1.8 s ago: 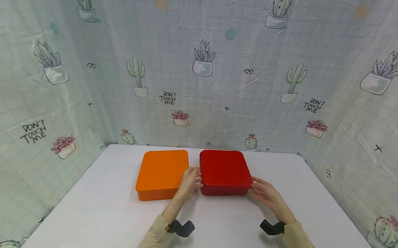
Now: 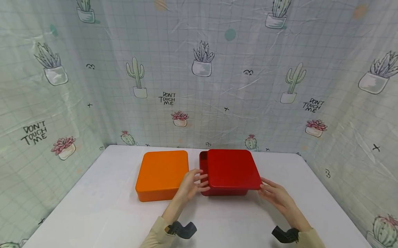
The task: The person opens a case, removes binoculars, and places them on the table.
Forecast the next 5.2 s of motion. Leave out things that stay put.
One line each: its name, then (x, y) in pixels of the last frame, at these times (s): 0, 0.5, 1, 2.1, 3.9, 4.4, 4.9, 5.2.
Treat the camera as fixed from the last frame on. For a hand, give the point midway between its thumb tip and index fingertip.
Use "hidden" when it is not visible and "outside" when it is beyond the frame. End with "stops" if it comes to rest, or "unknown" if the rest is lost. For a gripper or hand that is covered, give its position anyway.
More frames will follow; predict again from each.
red square lid: (233, 169) (238, 169) (245, 169) (258, 170) (280, 181) (282, 184) (281, 186) (279, 186)
left hand: (200, 170) (204, 170) (210, 169) (222, 169) (249, 183) (251, 187) stops
right hand: (262, 181) (267, 183) (274, 183) (290, 186) unknown

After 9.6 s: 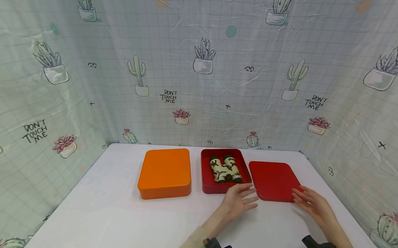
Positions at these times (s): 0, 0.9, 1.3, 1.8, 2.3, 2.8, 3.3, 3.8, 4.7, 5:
left hand: (249, 185) (228, 181) (219, 179) (213, 182) (208, 186) (208, 188) (209, 190) (209, 192) (212, 195) unknown
right hand: (302, 187) (276, 182) (268, 181) (256, 177) (250, 173) (246, 172) (240, 173) (234, 173) (224, 172) (223, 172)

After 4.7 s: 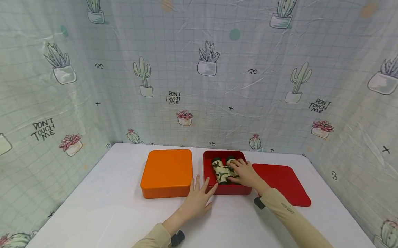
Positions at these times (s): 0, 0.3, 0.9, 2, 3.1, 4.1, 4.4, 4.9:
camouflage binoculars: (227, 172) (227, 171) (227, 170) (230, 171) (231, 168) (239, 165) (242, 169) (246, 176)
right hand: (226, 173) (225, 173) (224, 173) (226, 174) (228, 170) (235, 167) (238, 171) (242, 179)

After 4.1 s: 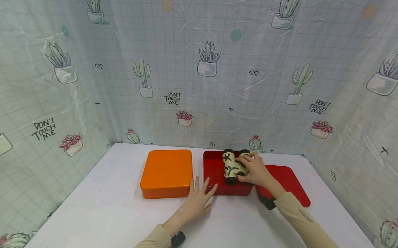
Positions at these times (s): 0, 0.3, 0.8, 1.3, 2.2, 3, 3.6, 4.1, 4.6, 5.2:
camouflage binoculars: (238, 167) (240, 171) (245, 178) (246, 187) (248, 203) (248, 212) (246, 212) stops
right hand: (235, 169) (237, 173) (241, 181) (243, 190) (245, 207) (244, 217) (243, 217) (242, 214) stops

